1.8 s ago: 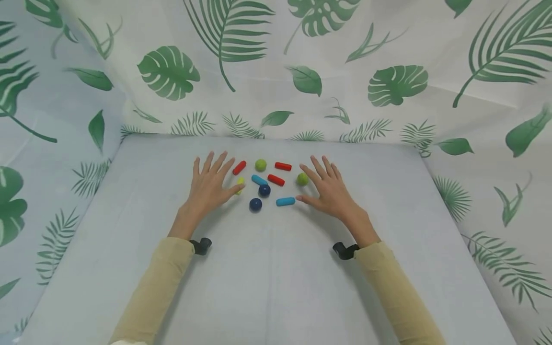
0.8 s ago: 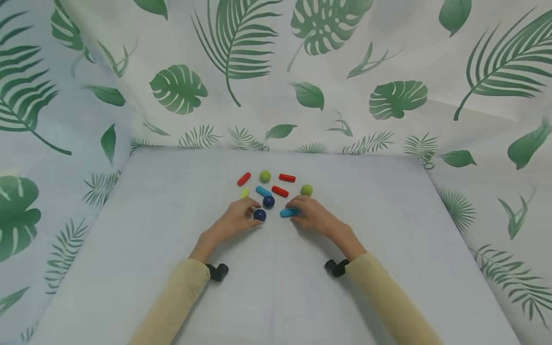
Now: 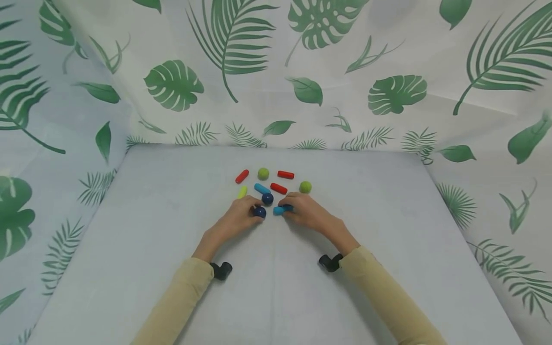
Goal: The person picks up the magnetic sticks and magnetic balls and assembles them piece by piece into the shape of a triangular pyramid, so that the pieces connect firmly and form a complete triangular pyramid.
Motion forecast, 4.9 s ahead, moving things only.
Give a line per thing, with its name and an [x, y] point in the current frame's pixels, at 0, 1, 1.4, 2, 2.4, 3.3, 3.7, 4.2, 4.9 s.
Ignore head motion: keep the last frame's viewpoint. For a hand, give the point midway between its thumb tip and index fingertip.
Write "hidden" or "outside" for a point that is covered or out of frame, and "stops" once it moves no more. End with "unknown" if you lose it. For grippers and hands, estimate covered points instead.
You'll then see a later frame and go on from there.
green magnetic ball: [305, 187] [305, 187] [306, 187] [305, 188] [304, 192] [290, 213] [288, 219] [277, 229] [270, 233]
light blue magnetic stick: [282, 210] [274, 214] [274, 213] [273, 214] [273, 212] [274, 212] [273, 214] [266, 218] [262, 219]
right hand: [289, 211] [298, 201] [311, 189] [313, 186] [312, 191] [296, 212] [295, 218] [286, 228] [287, 215]

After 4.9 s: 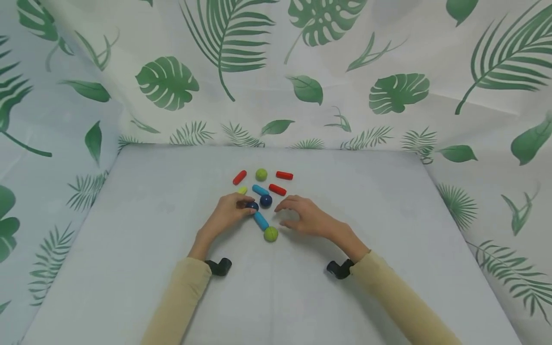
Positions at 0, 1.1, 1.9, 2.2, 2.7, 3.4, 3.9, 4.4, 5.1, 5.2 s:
dark blue magnetic ball: [266, 200] [266, 200] [267, 204] [266, 204] [268, 196] [288, 164] [300, 152] stops
red magnetic stick: [278, 190] [277, 188] [281, 204] [281, 206] [281, 203] [274, 202] [268, 204] stops
red magnetic stick: [285, 175] [285, 175] [285, 175] [285, 175] [285, 175] [297, 165] [304, 164] stops
right hand: [287, 217] [286, 189] [290, 205] [289, 207] [283, 205] [282, 202] [277, 205] [283, 202] [305, 179] [307, 175]

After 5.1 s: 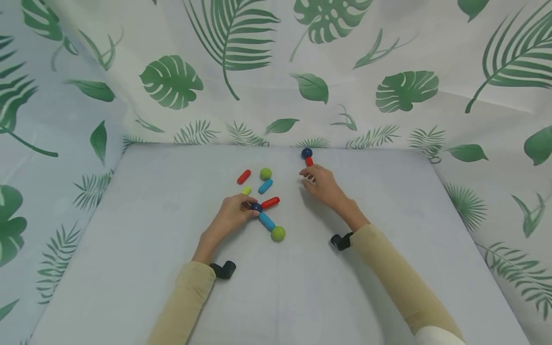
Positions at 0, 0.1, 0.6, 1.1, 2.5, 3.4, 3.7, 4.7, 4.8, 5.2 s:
green magnetic ball: [279, 233] [279, 233] [279, 233] [279, 233] [287, 222] [289, 216] stops
green magnetic ball: [266, 173] [266, 173] [266, 173] [265, 174] [277, 189] hidden hidden hidden hidden [276, 189]
light blue magnetic stick: [266, 186] [266, 186] [266, 186] [266, 186] [266, 186] [263, 186] [259, 182] [262, 175] [264, 174] [269, 170]
right hand: [310, 178] [312, 175] [303, 170] [275, 173] [285, 189] [271, 185] [270, 182] [271, 178] [273, 176] [277, 172]

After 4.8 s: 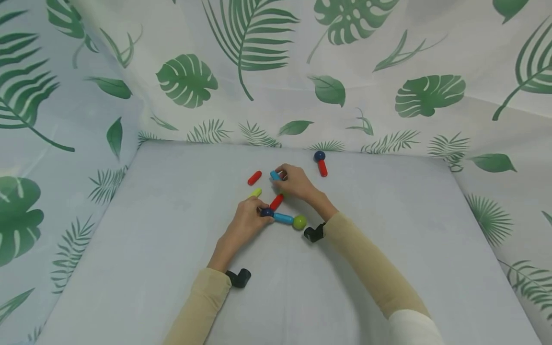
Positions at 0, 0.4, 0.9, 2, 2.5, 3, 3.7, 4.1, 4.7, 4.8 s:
green magnetic ball: [299, 222] [299, 222] [299, 222] [299, 222] [299, 222] [303, 213] stops
light blue magnetic stick: [276, 176] [281, 173] [301, 184] [291, 196] [293, 198] stops
yellow magnetic stick: [256, 193] [256, 193] [256, 193] [256, 193] [256, 193] [256, 193] [259, 192] [271, 186] [286, 186] [287, 187]
left hand: [280, 213] [280, 213] [280, 213] [281, 212] [283, 213] [282, 207] [268, 194] [281, 189] [295, 189] [296, 189]
right hand: [284, 178] [289, 174] [308, 186] [298, 197] [301, 198] [305, 207] stops

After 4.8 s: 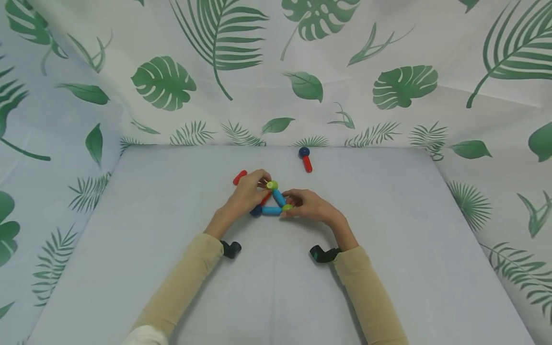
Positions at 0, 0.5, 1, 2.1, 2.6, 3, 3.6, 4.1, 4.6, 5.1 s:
red magnetic stick: [240, 177] [241, 176] [241, 175] [247, 183] [258, 191] [269, 203] [270, 203] [262, 201] [255, 200] [258, 194]
left hand: [279, 187] [264, 181] [251, 174] [259, 184] [268, 191] [273, 196] [279, 202] [270, 202] [260, 200] [267, 196]

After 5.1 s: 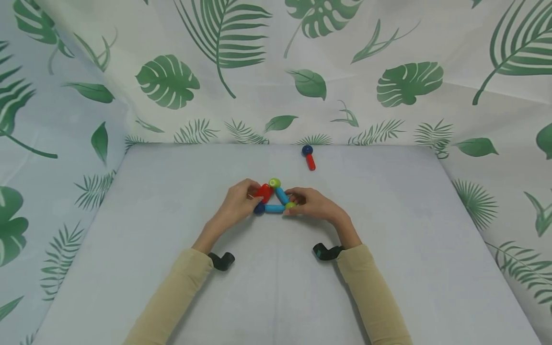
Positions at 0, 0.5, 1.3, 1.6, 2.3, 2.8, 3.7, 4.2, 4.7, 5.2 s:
red magnetic stick: [261, 192] [264, 199] stops
left hand: [270, 194] [274, 201] [270, 207] stops
right hand: [294, 203] [294, 203] [311, 175] [322, 159] [317, 151] [316, 155] [320, 157] stops

